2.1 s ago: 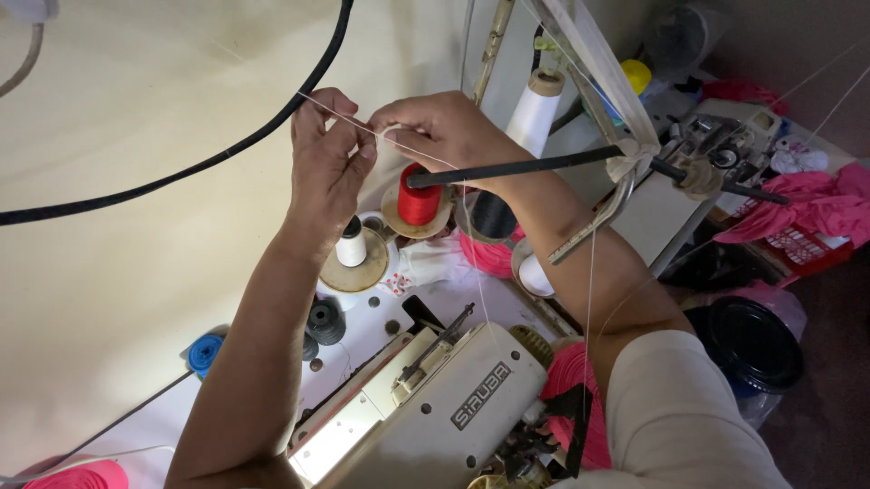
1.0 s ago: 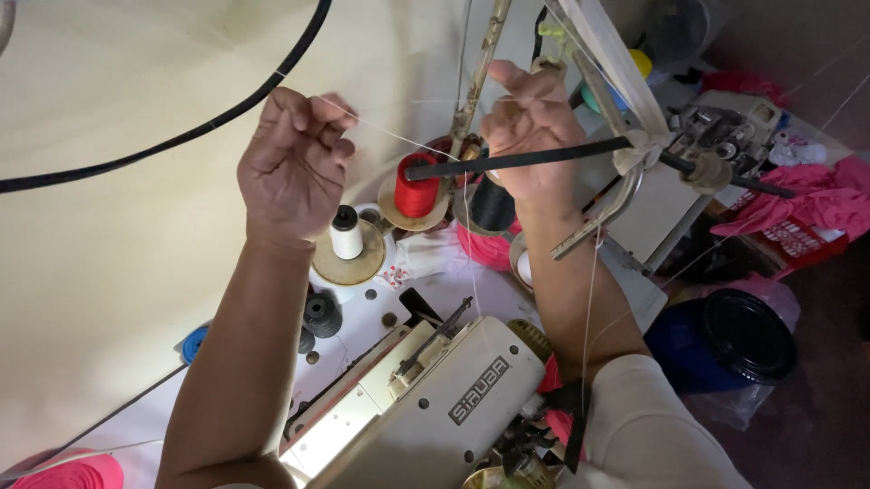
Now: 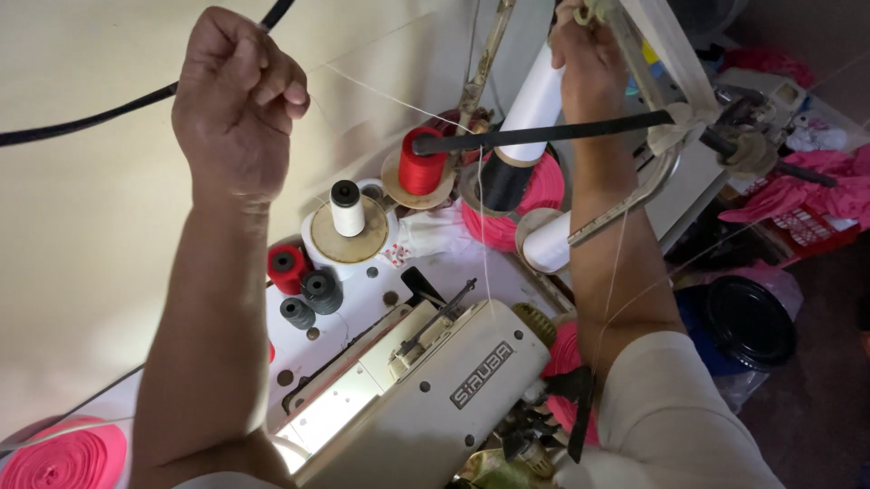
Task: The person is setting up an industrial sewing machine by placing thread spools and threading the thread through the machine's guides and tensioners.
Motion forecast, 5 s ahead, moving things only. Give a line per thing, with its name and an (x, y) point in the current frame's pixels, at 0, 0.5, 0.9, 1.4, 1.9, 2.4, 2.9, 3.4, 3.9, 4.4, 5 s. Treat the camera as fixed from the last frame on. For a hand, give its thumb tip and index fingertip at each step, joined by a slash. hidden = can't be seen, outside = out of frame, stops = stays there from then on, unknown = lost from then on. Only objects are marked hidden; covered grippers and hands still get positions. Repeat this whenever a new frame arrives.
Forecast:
small white thread spool with black core: (347, 209) (347, 209) (347, 209) (347, 209) (346, 206) (302, 171) (326, 346) (182, 301) (130, 288) (158, 314) (171, 370)
white thread strand: (381, 94) (405, 100) (405, 100) (405, 100) (405, 100) (405, 100) hidden hidden hidden hidden hidden
left hand: (261, 50)/(263, 64) (302, 146)/(312, 144) (374, 342)/(394, 336) (310, 235)/(301, 191) (360, 233)/(347, 186) (345, 201)/(322, 154) (325, 356)/(329, 308) (241, 352)/(245, 294) (223, 292)/(215, 239) (214, 337)/(210, 288) (209, 375)/(177, 350)
right hand: (566, 21)/(561, 27) (566, 37)/(560, 49) (475, 146)/(464, 112) (436, 235)/(420, 232) (416, 218)/(406, 208) (426, 281)/(406, 277) (292, 287)/(271, 289) (322, 247)/(317, 251) (289, 257)/(284, 261) (296, 236)/(298, 238) (342, 229)/(329, 240)

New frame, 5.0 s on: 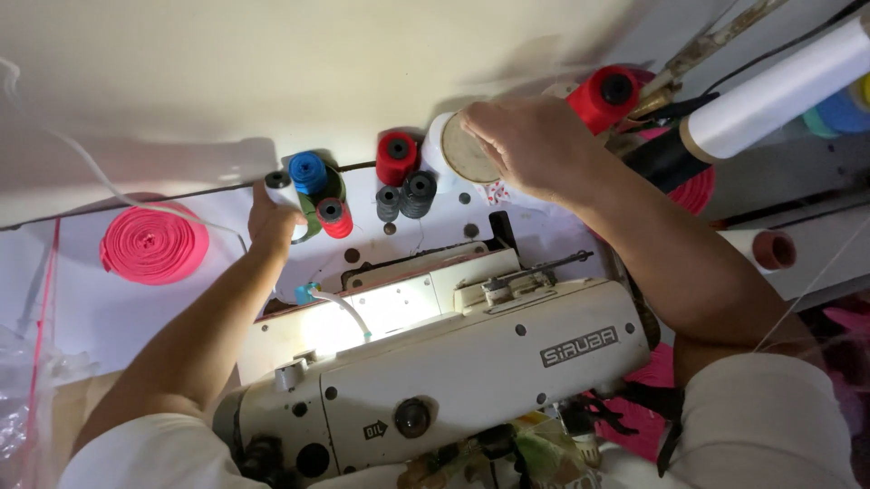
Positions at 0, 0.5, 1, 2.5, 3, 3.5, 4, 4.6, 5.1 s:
large red thread spool: (397, 158) (397, 158) (409, 148) (442, 110) (455, 134) (447, 121) (458, 123) (491, 131) (487, 157)
left hand: (299, 222)/(279, 186) (347, 190)/(360, 183) (409, 172)/(419, 142) (416, 110)/(410, 48) (436, 130)/(441, 70) (421, 91)/(449, 81) (452, 109)/(444, 45) (507, 186)/(479, 54) (492, 198)/(493, 110)
right hand: (504, 139)/(490, 144) (500, 142)/(473, 129) (545, 132)/(528, 144) (512, 139)/(515, 110) (522, 178)/(531, 195) (515, 181)/(536, 176) (501, 159)/(520, 162) (521, 112)/(521, 130) (530, 96)/(515, 110)

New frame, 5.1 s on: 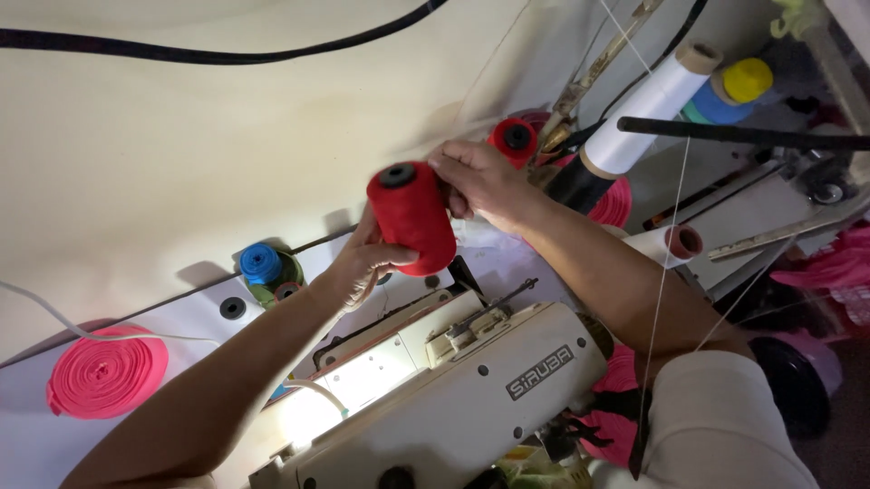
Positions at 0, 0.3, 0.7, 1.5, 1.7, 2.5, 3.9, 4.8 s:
large red thread spool: (412, 217) (404, 193) (411, 192) (407, 193) (406, 193) (400, 166) (410, 183) (402, 181)
left hand: (424, 253)/(408, 177) (419, 232)/(387, 168) (436, 241)/(382, 151) (425, 242)/(381, 150) (428, 243)/(382, 154) (424, 217)/(385, 150) (435, 228)/(401, 176) (419, 228)/(386, 168)
right hand: (434, 160)/(426, 173) (406, 208)/(411, 178) (427, 168)/(432, 187) (443, 208)/(432, 207) (442, 204)/(437, 201) (471, 175)/(475, 176) (439, 185)/(447, 182) (512, 202)/(514, 211)

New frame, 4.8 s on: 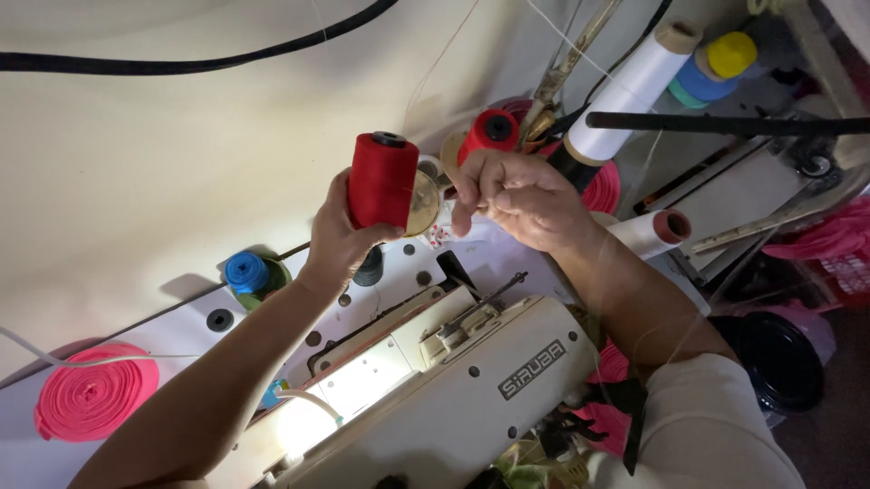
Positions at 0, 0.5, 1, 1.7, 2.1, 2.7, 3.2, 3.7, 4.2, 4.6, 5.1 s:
large red thread spool: (382, 182) (405, 131) (413, 171) (404, 194) stops
white thread strand: (321, 27) (321, 27) (321, 27) (321, 27) hidden hidden hidden hidden (276, 139) (311, 153) (294, 133)
left hand: (401, 230)/(365, 169) (430, 184)/(389, 112) (420, 210)/(401, 152) (373, 175)/(376, 153) (345, 246)/(356, 235) (368, 209)/(378, 232) (362, 205)/(366, 226) (335, 204)/(352, 171) (371, 234)/(385, 217) (297, 171)/(294, 189) (307, 157)/(315, 146)
right hand: (492, 201)/(495, 209) (464, 180)/(470, 189) (446, 208)/(449, 210) (453, 195)/(465, 205) (445, 182)/(449, 193) (390, 111)/(359, 104) (375, 211)/(371, 206) (381, 200)/(389, 212) (305, 135)/(285, 141) (317, 176)/(326, 173) (288, 131)/(300, 140)

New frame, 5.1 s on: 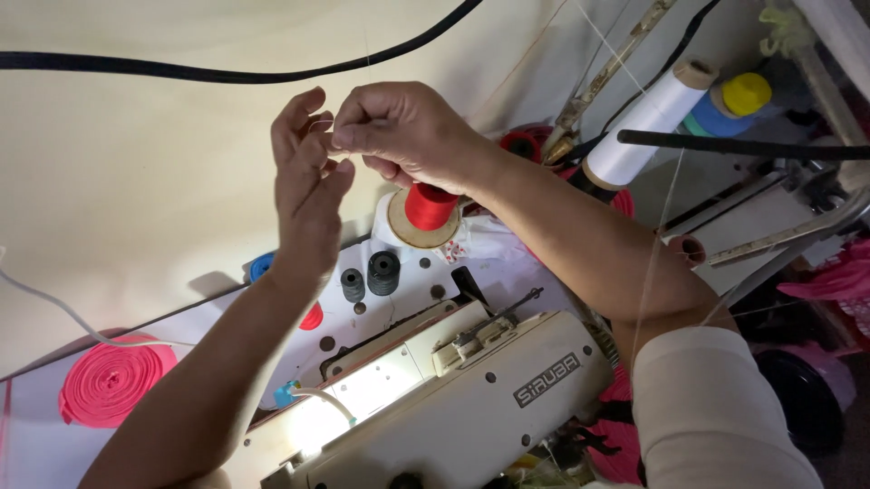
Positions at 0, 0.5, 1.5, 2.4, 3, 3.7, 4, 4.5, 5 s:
white thread strand: (333, 144) (352, 150) (353, 150) (366, 172) (371, 173) (394, 173) (403, 167) (453, 172) (467, 183)
left hand: (346, 165)/(354, 155) (334, 160)/(328, 172) (345, 170)/(338, 182) (368, 174)/(354, 179) (357, 178)/(348, 188) (384, 185)/(391, 200) (376, 188)/(377, 209) (337, 177)/(338, 191) (220, 160)/(234, 177)
right hand: (334, 139)/(343, 148) (378, 150)/(364, 138) (383, 155)/(351, 142) (372, 172)/(359, 169) (382, 168)/(376, 164) (399, 171)/(396, 165) (417, 166)/(418, 159) (482, 177)/(487, 182) (557, 211)/(557, 221)

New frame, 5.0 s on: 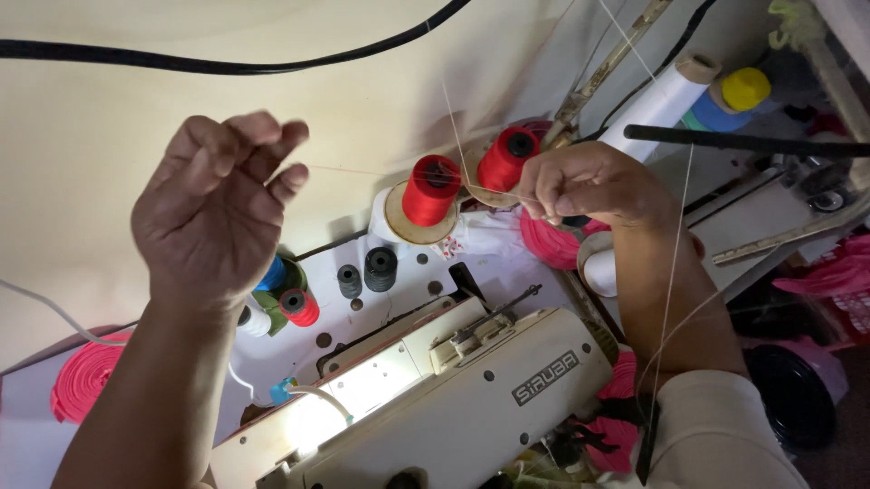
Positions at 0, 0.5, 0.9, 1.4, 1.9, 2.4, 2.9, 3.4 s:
small white thread spool with black core: (253, 321) (253, 321) (253, 321) (253, 321) (253, 321) (250, 312) (84, 413) (130, 400)
white thread strand: (465, 179) (441, 175) hidden hidden hidden hidden hidden hidden
left hand: (211, 155)/(226, 173) (313, 177)/(315, 192) (331, 202)/(329, 216) (272, 331)/(302, 281) (197, 362)/(185, 331) (261, 323)/(246, 298) (108, 389)/(77, 380) (148, 385)/(131, 366)
right hand: (556, 209)/(556, 219) (562, 196)/(561, 202) (484, 175)/(470, 110) (591, 228)/(579, 182) (712, 276)/(701, 264) (735, 453)/(742, 430) outside outside

